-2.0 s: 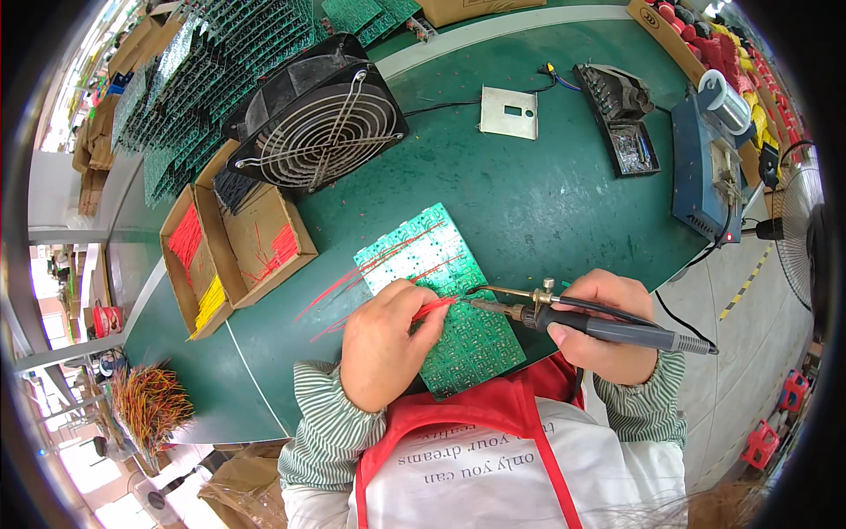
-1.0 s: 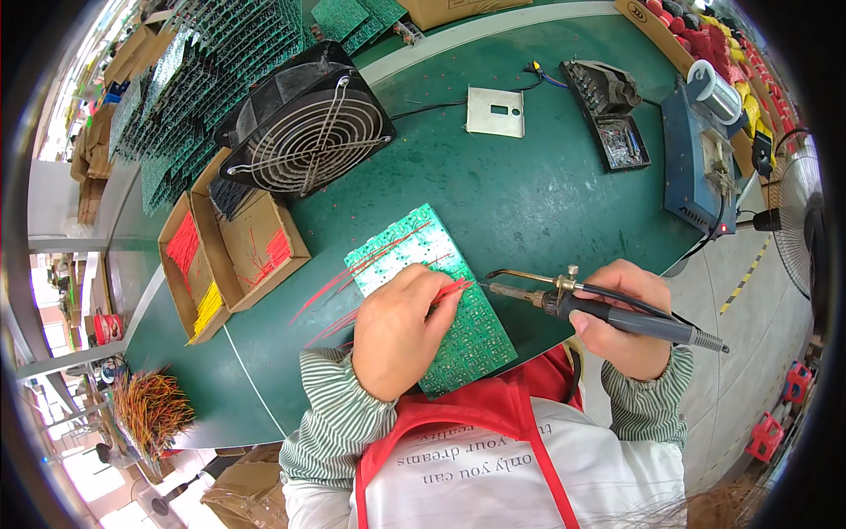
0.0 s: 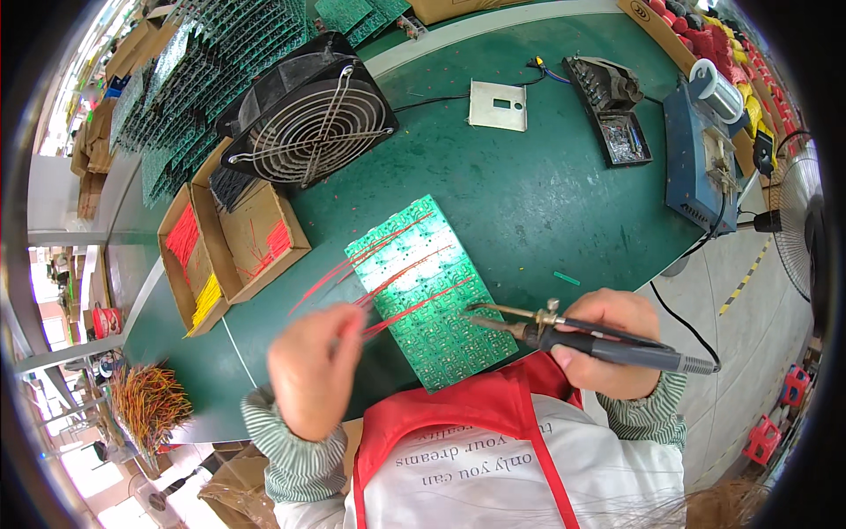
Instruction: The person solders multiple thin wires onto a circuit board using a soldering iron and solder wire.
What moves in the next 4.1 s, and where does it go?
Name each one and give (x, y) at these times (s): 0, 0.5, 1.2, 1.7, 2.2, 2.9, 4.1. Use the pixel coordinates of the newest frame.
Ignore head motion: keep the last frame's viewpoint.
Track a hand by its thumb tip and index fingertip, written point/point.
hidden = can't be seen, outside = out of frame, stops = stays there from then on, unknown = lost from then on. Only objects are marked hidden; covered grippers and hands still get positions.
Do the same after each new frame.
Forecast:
soldering iron with solder feeder: (595, 345) (554, 368) (568, 361) (572, 356) (588, 356) (573, 358) (577, 360)
bunch of red wires: (354, 308) (384, 356) (317, 329) (410, 343) (325, 316) (409, 345) (412, 337)
left hand: (362, 325)/(358, 318) (407, 355)/(396, 350) (336, 335)/(328, 333) (430, 344)/(421, 341) (337, 322)/(332, 320) (428, 346)/(419, 339) (427, 342)/(419, 333)
right hand: (557, 351)/(570, 331) (512, 375)/(522, 359) (531, 368)/(543, 351) (535, 362)/(547, 345) (550, 359)/(563, 343) (535, 362)/(547, 346) (537, 365)/(550, 348)

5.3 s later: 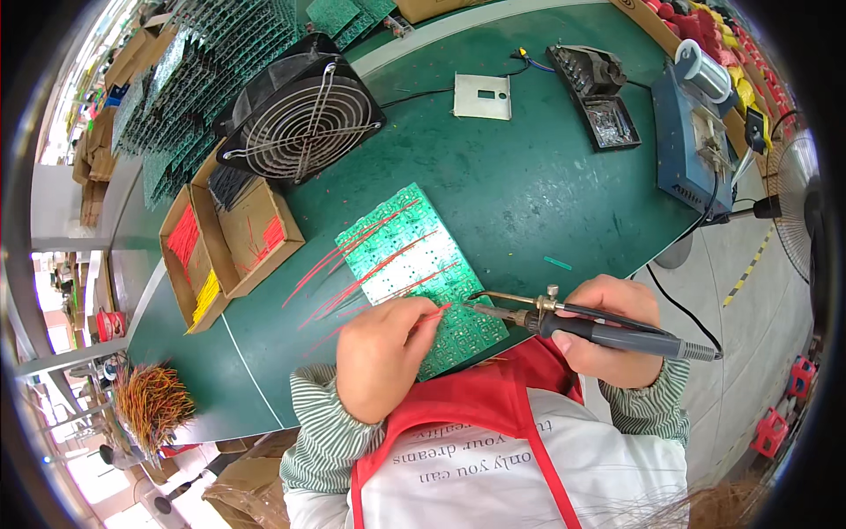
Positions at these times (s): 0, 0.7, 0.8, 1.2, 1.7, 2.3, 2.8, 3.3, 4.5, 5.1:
soldering iron with solder feeder: (595, 332) (593, 328) (596, 327) (611, 325) (614, 321) (619, 315) (612, 312) (608, 325) (562, 380) (562, 376)
bunch of red wires: (426, 315) (429, 314) (428, 314) (353, 298) (453, 303) (444, 307) (284, 304) (250, 336) (400, 371) (400, 370)
left hand: (432, 319)/(428, 310) (442, 318)/(433, 315) (442, 317)/(433, 316) (368, 293)/(361, 288) (465, 306)/(456, 303) (440, 303)/(436, 299) (279, 283)/(279, 279) (254, 336)/(251, 340) (415, 368)/(408, 365) (415, 370)/(406, 367)
right hand: (558, 336)/(571, 318) (553, 333)/(566, 315) (558, 332)/(571, 313) (578, 333)/(590, 312) (578, 326)/(589, 306) (585, 320)/(598, 300) (583, 318)/(594, 296) (575, 331)/(589, 309) (523, 388)/(536, 372) (524, 382)/(535, 366)

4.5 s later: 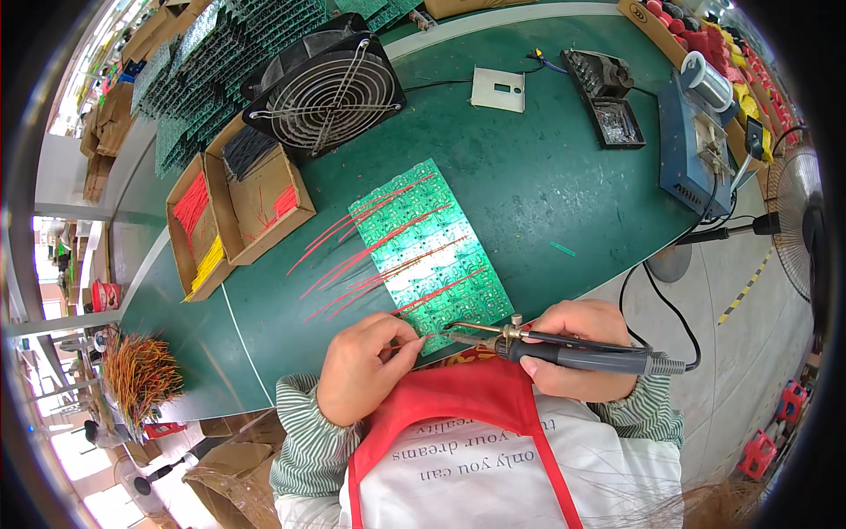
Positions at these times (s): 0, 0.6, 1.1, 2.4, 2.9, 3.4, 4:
soldering iron with solder feeder: (566, 354) (566, 349) (586, 346) (609, 339) (605, 332) (623, 329) (623, 325)
bunch of red wires: (399, 346) (399, 346) (418, 337) (453, 327) (455, 317) (438, 294) hidden
left hand: (415, 344)/(408, 342) (415, 347)/(406, 343) (419, 337)/(416, 330) (449, 328)/(444, 322) (461, 320)/(457, 315) (429, 309)/(436, 291) unknown
right hand: (527, 362)/(540, 346) (528, 355)/(540, 339) (550, 352)/(562, 335) (577, 344)/(588, 325) (571, 337)/(584, 320) (595, 336)/(605, 315) (593, 330)/(602, 310)

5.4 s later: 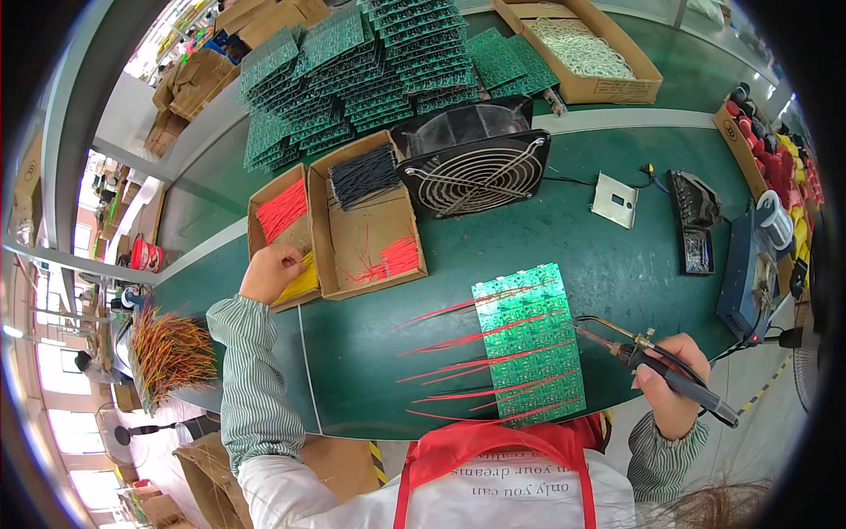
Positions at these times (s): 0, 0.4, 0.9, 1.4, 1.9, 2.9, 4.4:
soldering iron with solder feeder: (665, 376) (662, 369) (668, 372) (655, 362) (616, 344) (624, 332) (640, 323)
bunch of yellow wires: hidden (293, 257) (286, 241) (301, 237) (456, 296) (378, 254) (505, 290)
left hand: (300, 269)/(295, 262) (294, 259)/(292, 256) (284, 241)/(280, 236) (303, 243)/(300, 243) (472, 307)/(461, 297) (408, 261)/(403, 254) (517, 298)/(511, 288)
right hand: (640, 373)/(651, 359) (636, 368)/(647, 352) (642, 367)/(654, 355) (627, 360)/(637, 346) (585, 344)/(594, 328) (593, 333)/(602, 319) (612, 325)/(620, 313)

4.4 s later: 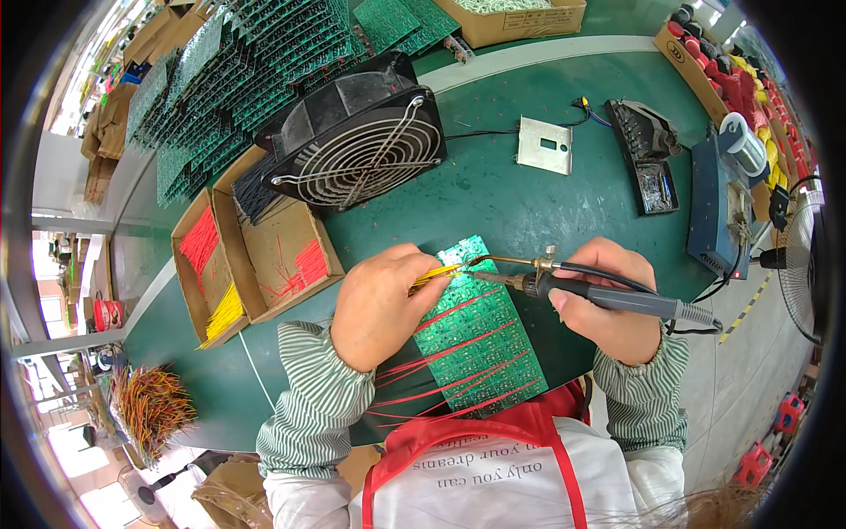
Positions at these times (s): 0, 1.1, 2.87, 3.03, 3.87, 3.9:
soldering iron with solder feeder: (592, 292) (617, 288) (558, 347) (558, 349) (586, 341) (586, 340)
bunch of yellow wires: (428, 275) (455, 260) (397, 330) (398, 330) (420, 322) (420, 322)
left hand: (443, 282)/(434, 272) (470, 270)/(460, 259) (415, 334)/(407, 327) (416, 335)/(409, 328) (436, 323)/(426, 316) (437, 322)/(426, 316)
right hand: (557, 300)/(566, 282) (581, 291)/(591, 275) (520, 353)/(533, 336) (522, 353)/(535, 336) (550, 346)/(561, 328) (550, 345)/(561, 327)

